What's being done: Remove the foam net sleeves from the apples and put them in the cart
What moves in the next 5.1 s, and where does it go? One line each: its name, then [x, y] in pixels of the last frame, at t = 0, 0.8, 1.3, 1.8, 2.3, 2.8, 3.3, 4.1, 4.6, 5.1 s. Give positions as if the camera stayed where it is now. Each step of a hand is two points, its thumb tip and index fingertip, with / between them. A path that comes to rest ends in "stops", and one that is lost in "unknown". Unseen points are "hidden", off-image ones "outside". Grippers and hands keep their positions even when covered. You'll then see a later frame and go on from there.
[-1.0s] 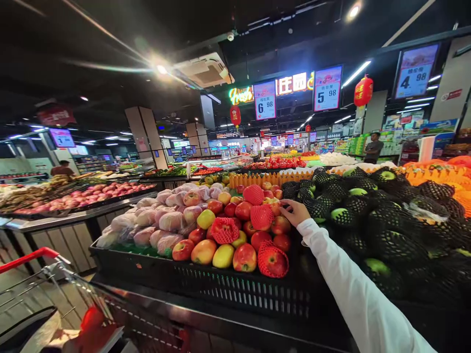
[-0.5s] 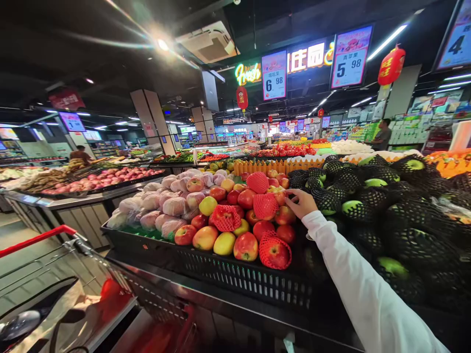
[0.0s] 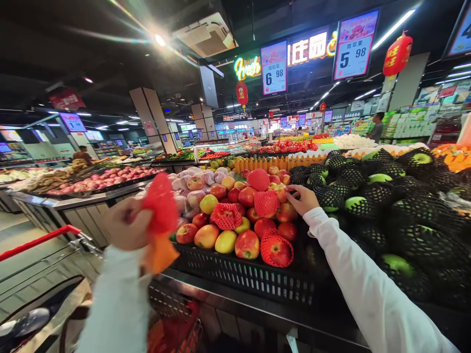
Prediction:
red foam net sleeve: [161, 203] [299, 198] [300, 195] [293, 189] [286, 184] [291, 187] [288, 190] [284, 184] [283, 188] [288, 192]
orange foam net sleeve: [160, 253] [260, 196] hidden hidden hidden hidden hidden hidden hidden hidden
red-yellow apple: hidden hidden hidden hidden [271, 188] [277, 195] [273, 190] [267, 183] stops
left hand: [147, 209]/[136, 219] [249, 170]/[240, 170] [257, 182]/[238, 180] [259, 179]/[260, 175] [280, 188]/[279, 187] [287, 203]/[287, 199] [285, 190]/[277, 196] [273, 180]/[272, 183] [269, 188]/[269, 185] [268, 185]/[270, 183]
right hand: [285, 194]/[284, 189] [301, 185]/[301, 179] [292, 183]/[300, 184] unknown

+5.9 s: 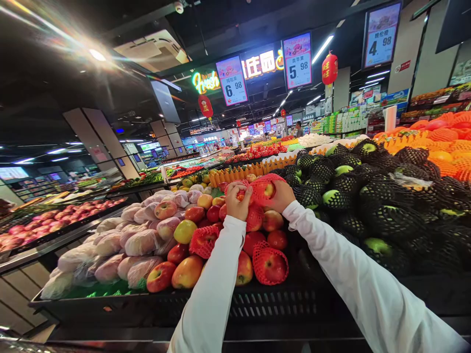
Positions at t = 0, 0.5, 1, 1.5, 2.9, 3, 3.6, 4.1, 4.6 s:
red foam net sleeve: [265, 190] [260, 193] [254, 193] [250, 190] [252, 191] [254, 193] [263, 192] [260, 192] [268, 187]
red-yellow apple: [242, 194] [262, 191] [255, 189] [249, 185] [241, 192] [243, 194] [245, 195] [242, 194] [247, 198]
left hand: [249, 186]/[247, 191] [254, 199]/[257, 183] [263, 201]/[250, 188] [255, 196]/[242, 184] [251, 187]/[243, 183] [254, 189]/[250, 185] [254, 189]/[252, 190] [244, 187]/[241, 187] [261, 194]/[254, 188]
right hand: [260, 200]/[265, 185] [260, 192]/[265, 184] [262, 186]/[266, 182] [261, 188]/[265, 175] [259, 191]/[256, 181] [255, 193]/[254, 179] [269, 178]/[274, 181] [268, 191]/[270, 179] [282, 184]/[287, 182]

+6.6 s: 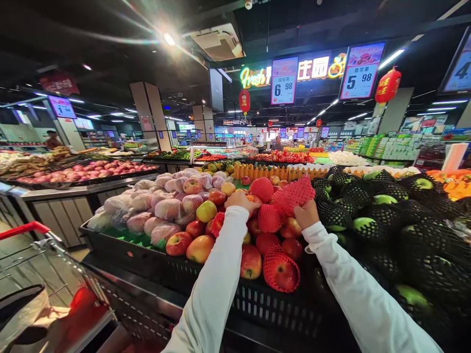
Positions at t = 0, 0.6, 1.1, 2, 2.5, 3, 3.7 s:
red-yellow apple: [252, 203] [246, 184] [246, 184] [277, 187] [276, 192] [279, 195] [290, 189]
left hand: [259, 205]/[243, 198] [257, 182]/[240, 185] [256, 184]/[237, 185] [285, 196]/[276, 174] [284, 197]/[277, 180] [287, 200]/[278, 187] [288, 198]/[280, 194]
right hand: [292, 205]/[288, 201] [286, 206]/[279, 199] [283, 206]/[277, 201] [279, 202]/[283, 180] [284, 203]/[286, 186] [284, 206]/[287, 188] [288, 200]/[293, 186]

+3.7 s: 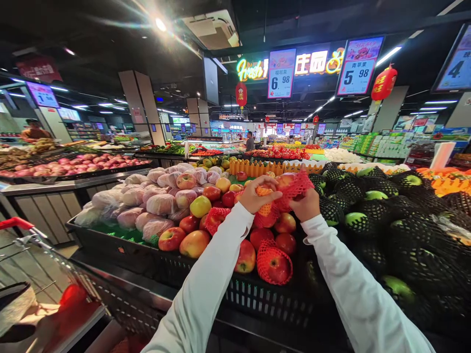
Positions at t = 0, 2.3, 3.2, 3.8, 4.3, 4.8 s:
red foam net sleeve: [296, 187] [241, 169] hidden hidden [240, 180] [240, 180]
orange foam net sleeve: hidden hidden hidden [265, 186] [281, 185] [281, 181]
red-yellow apple: [286, 184] [239, 170] hidden hidden [240, 181] [240, 181]
left hand: [283, 193]/[275, 189] [244, 168]/[231, 166] [248, 179]/[242, 171] [262, 186]/[258, 178] [274, 184]/[269, 181] [269, 182]/[266, 180]
right hand: [283, 195]/[288, 182] [286, 194]/[284, 184] [286, 194]/[284, 184] [274, 198]/[275, 187] [297, 184]/[295, 186] [299, 182]/[294, 186]

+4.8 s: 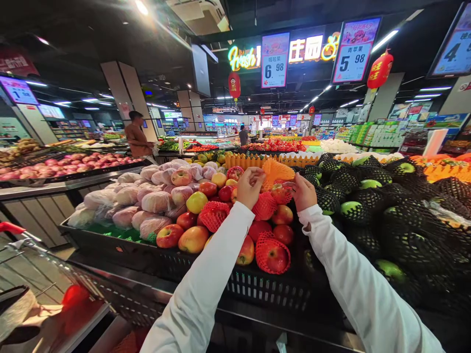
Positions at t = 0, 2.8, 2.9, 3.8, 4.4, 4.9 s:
orange foam net sleeve: [277, 174] [289, 198] [290, 200] [301, 178] [282, 187] [267, 183]
red-yellow apple: hidden [275, 218] [275, 221] [259, 168] [270, 182] [264, 185]
left hand: [265, 175]/[261, 173] [268, 231]/[280, 207] [267, 234]/[279, 210] [261, 170]/[256, 168] [273, 183]/[274, 171] [258, 173]/[261, 169]
right hand: [294, 173]/[290, 178] [286, 203]/[281, 198] [288, 209]/[285, 205] [294, 183]/[291, 180] [267, 197]/[269, 173] [273, 192]/[272, 181]

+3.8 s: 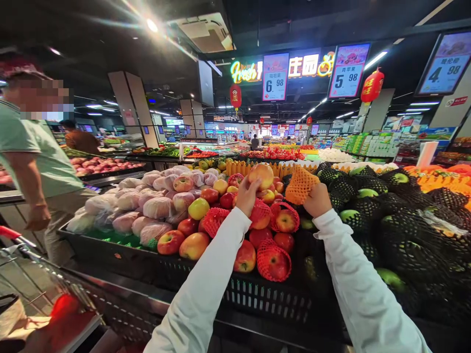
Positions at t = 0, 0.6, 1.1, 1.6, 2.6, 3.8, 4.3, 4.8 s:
orange foam net sleeve: [301, 186] [284, 195] [268, 191] [266, 185] [285, 186] [226, 147] [253, 172] hidden
red-yellow apple: [261, 176] [272, 190] [266, 192] [264, 188] [284, 188] [227, 149] [253, 173] hidden
left hand: [263, 178]/[258, 176] [275, 190]/[275, 179] [260, 181]/[263, 177] unknown
right hand: [294, 191]/[291, 188] [268, 204]/[271, 181] [274, 200]/[273, 189] [278, 197]/[275, 186] [284, 193]/[295, 183] [271, 202]/[277, 192] stops

